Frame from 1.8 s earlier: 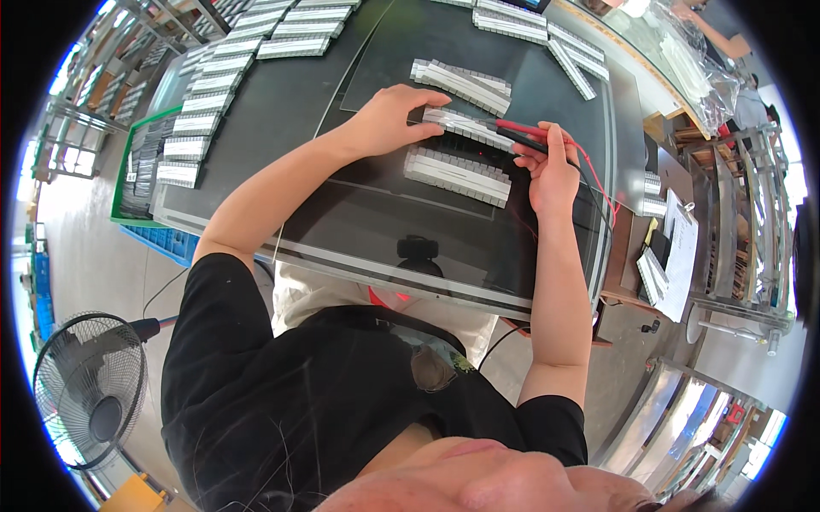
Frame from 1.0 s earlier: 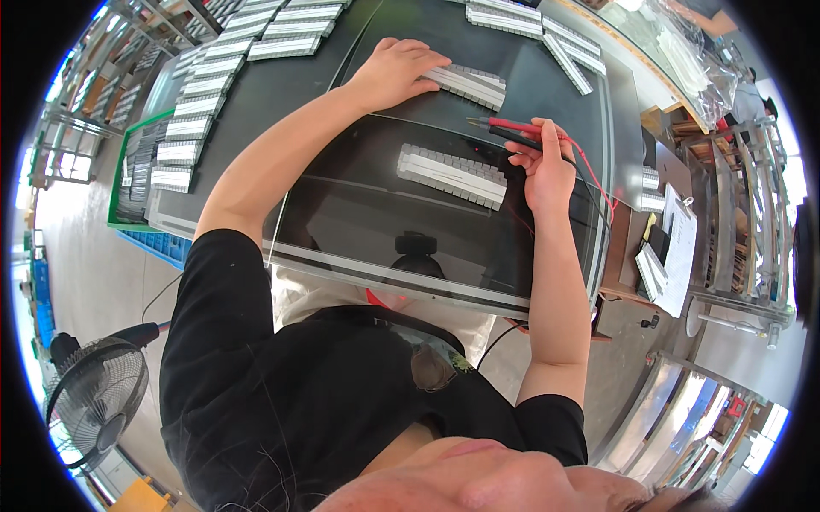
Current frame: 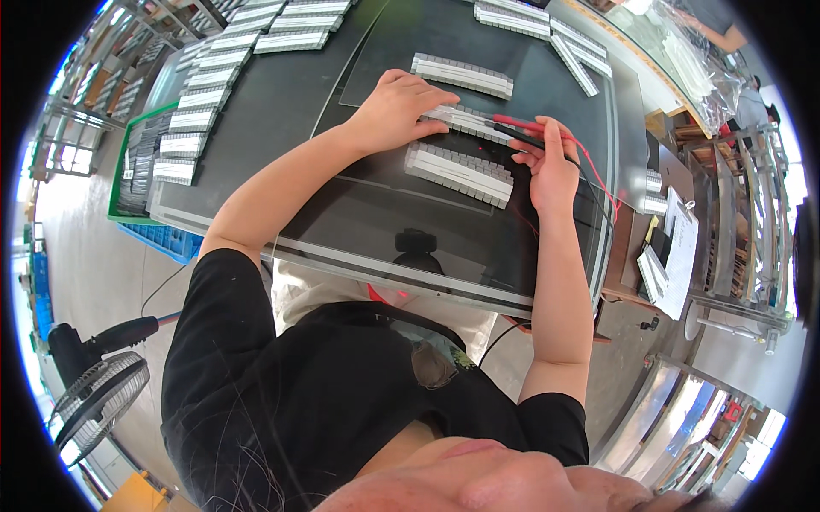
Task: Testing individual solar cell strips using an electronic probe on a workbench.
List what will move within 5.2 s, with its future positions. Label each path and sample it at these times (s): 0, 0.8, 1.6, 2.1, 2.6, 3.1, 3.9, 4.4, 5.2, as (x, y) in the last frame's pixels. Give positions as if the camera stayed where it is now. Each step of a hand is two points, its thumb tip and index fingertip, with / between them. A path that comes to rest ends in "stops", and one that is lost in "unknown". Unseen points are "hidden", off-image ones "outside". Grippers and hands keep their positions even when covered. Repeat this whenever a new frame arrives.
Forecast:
silver solar cell strip: (468, 122) (460, 174) (460, 174) hidden hidden hidden hidden hidden hidden
silver solar cell strip: (463, 74) (465, 75) (466, 124) (468, 154) (459, 173) (459, 173) (459, 173) hidden hidden
silver solar cell strip: hidden hidden (474, 85) (474, 85) (474, 88) (470, 127) (472, 123) (460, 175) (460, 175)
silver solar cell strip: hidden hidden hidden hidden hidden (462, 74) (462, 74) (462, 74) (468, 125)
left hand: (442, 127)/(453, 101) (434, 80)/(443, 52) (439, 129)/(453, 101) (433, 159)/(447, 124) (444, 88)/(457, 61) (444, 130)/(458, 102) (437, 130)/(444, 98) (434, 130)/(446, 98) (441, 130)/(452, 100)

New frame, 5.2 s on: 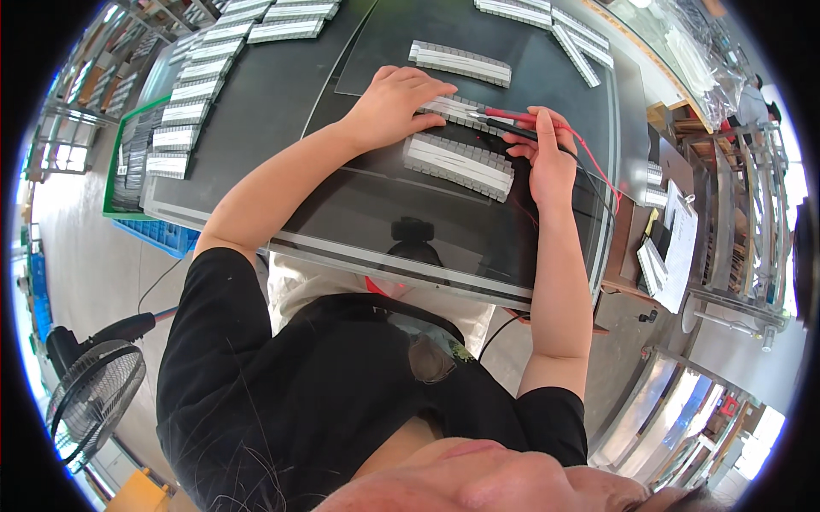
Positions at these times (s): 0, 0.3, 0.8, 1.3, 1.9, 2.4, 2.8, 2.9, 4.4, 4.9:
silver solar cell strip: (466, 114) (466, 113) (462, 123) (458, 164) (458, 164) (458, 164) hidden hidden hidden hidden
silver solar cell strip: (460, 63) (460, 63) (460, 63) (460, 63) (469, 115) (467, 114) (466, 143) (459, 165) (457, 164) hidden
silver solar cell strip: hidden hidden hidden hidden (464, 72) (464, 72) (464, 72) (464, 72) (466, 112) (459, 164)
left hand: (438, 119)/(450, 89) (438, 119)/(450, 90) (433, 133)/(446, 100) (436, 98)/(445, 67) (440, 116)/(453, 90) (440, 118)/(453, 93) (431, 152)/(445, 117) (426, 170)/(443, 136) (439, 116)/(451, 89) (427, 168)/(441, 133)
right hand: (545, 113)/(530, 109) (543, 113)/(529, 108) (565, 116)/(548, 111) (561, 115)/(543, 111) (552, 112)/(535, 109) (546, 112)/(530, 109) (561, 114)/(544, 110) (559, 114)/(543, 109) (542, 111)/(530, 108) (566, 115)/(549, 111)

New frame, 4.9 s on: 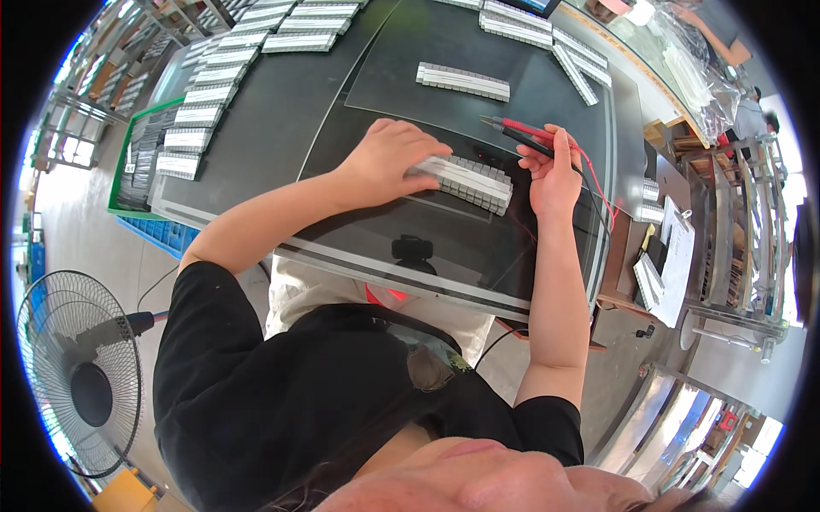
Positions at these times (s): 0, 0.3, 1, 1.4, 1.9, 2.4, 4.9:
silver solar cell strip: (463, 81) (463, 81) (465, 85) (473, 110) (468, 131) (468, 129) (460, 178)
silver solar cell strip: hidden hidden hidden (463, 84) (463, 84) (463, 84) (464, 133)
left hand: (430, 182)/(445, 149) (442, 124)/(451, 94) (441, 93)/(451, 69) (445, 114)/(463, 91) (444, 135)/(462, 111) stops
right hand: (564, 133)/(548, 129) (560, 133)/(544, 129) (558, 132)/(543, 128) (557, 132)/(542, 128) (545, 130)/(532, 128) stops

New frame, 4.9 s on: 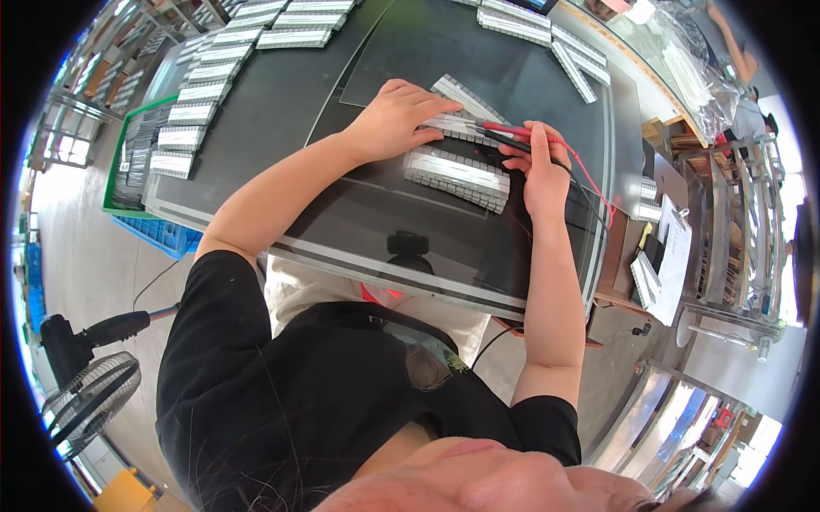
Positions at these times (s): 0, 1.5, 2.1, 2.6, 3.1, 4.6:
red and black test probes: (510, 134) (518, 133) (517, 130) (536, 128) stops
silver solar cell strip: (461, 129) (459, 171) (459, 171) (459, 171) hidden hidden
silver solar cell strip: (469, 101) (478, 122) (478, 123) (476, 128) (471, 173) hidden
stack of solar cell strips: (456, 180) (456, 180) (456, 180) (456, 180) (466, 182) (452, 221)
left hand: (436, 132)/(457, 106) (447, 135)/(453, 121) (450, 133)/(457, 110) (452, 133)/(452, 108) (452, 187)/(468, 151) (440, 235)/(438, 203)
right hand: (541, 127)/(527, 124) (550, 126)/(536, 123) (548, 125)/(535, 123) (569, 130)/(555, 125) (572, 129)/(557, 123) (564, 132)/(554, 128)

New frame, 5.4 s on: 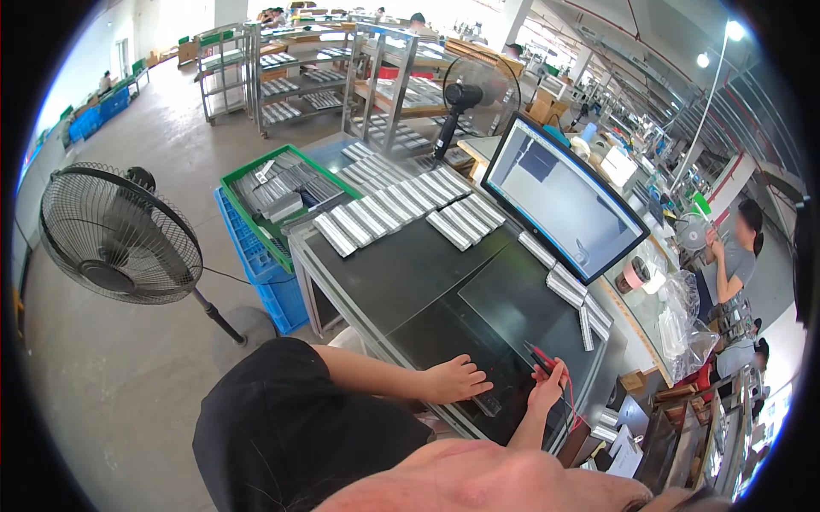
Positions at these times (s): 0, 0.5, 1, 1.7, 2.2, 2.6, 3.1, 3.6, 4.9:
red and black test probes: (543, 361) (519, 375) (507, 374) (501, 377) (507, 382) (505, 382) (504, 385) (501, 384) (538, 352)
stack of solar cell strips: (480, 398) (478, 399) (481, 398) (478, 397) (469, 352) (425, 274) (428, 270) (429, 266) (440, 238)
left hand: (470, 395)/(488, 384) (466, 394)/(488, 386) (468, 393)/(490, 384) (465, 390)/(491, 385) (461, 340)/(476, 336) (415, 269)/(427, 264) (415, 264)/(430, 256) (416, 268)/(430, 259) (453, 265)/(465, 260)
right hand: (562, 363)/(556, 360) (541, 381)/(536, 375) (527, 384)/(522, 377) (520, 389)/(516, 382) (525, 395)/(522, 387) (526, 396)/(521, 388) (525, 397)/(519, 388) (523, 397)/(517, 388) (558, 354)/(550, 351)

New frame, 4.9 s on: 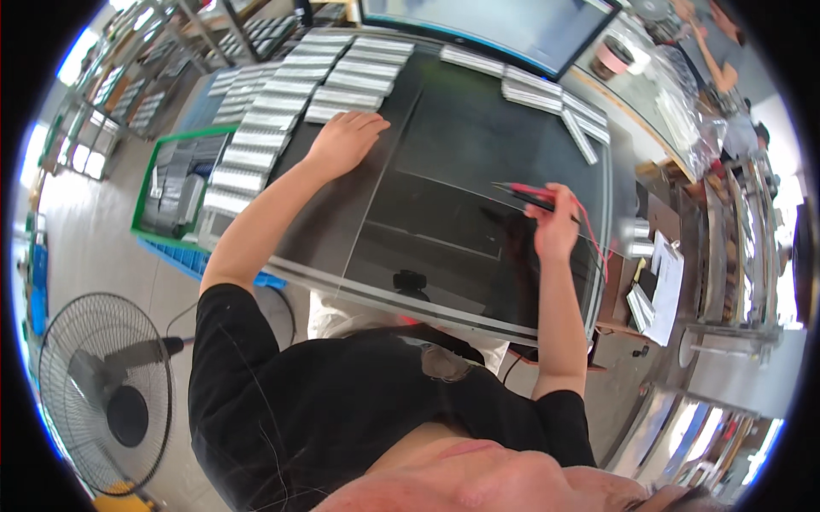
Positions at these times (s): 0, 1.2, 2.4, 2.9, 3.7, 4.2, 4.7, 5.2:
red and black test probes: (534, 196) (500, 204) (518, 186) (522, 188) (525, 189) (530, 184) (529, 186) (537, 186)
stack of solar cell strips: (530, 97) (532, 102) (492, 153) stops
silver solar cell strip: hidden hidden hidden (491, 184) (491, 189) (484, 224) stops
silver solar cell strip: hidden hidden hidden (492, 150) (492, 150) (492, 150) (491, 169) (488, 177)
left hand: (374, 139)/(386, 124) (530, 110)/(532, 90) (475, 161)/(485, 136) (470, 187)/(485, 166) (468, 193)/(482, 172) (472, 203)/(485, 178) (472, 172)/(483, 151) (472, 183)/(476, 162)
right hand: (562, 192)/(549, 190) (525, 186)/(506, 193) (543, 182)/(530, 176) (550, 181)/(536, 178) (552, 183)/(538, 180) (560, 182)/(545, 179) (557, 182)/(542, 179) (567, 184)/(553, 180)

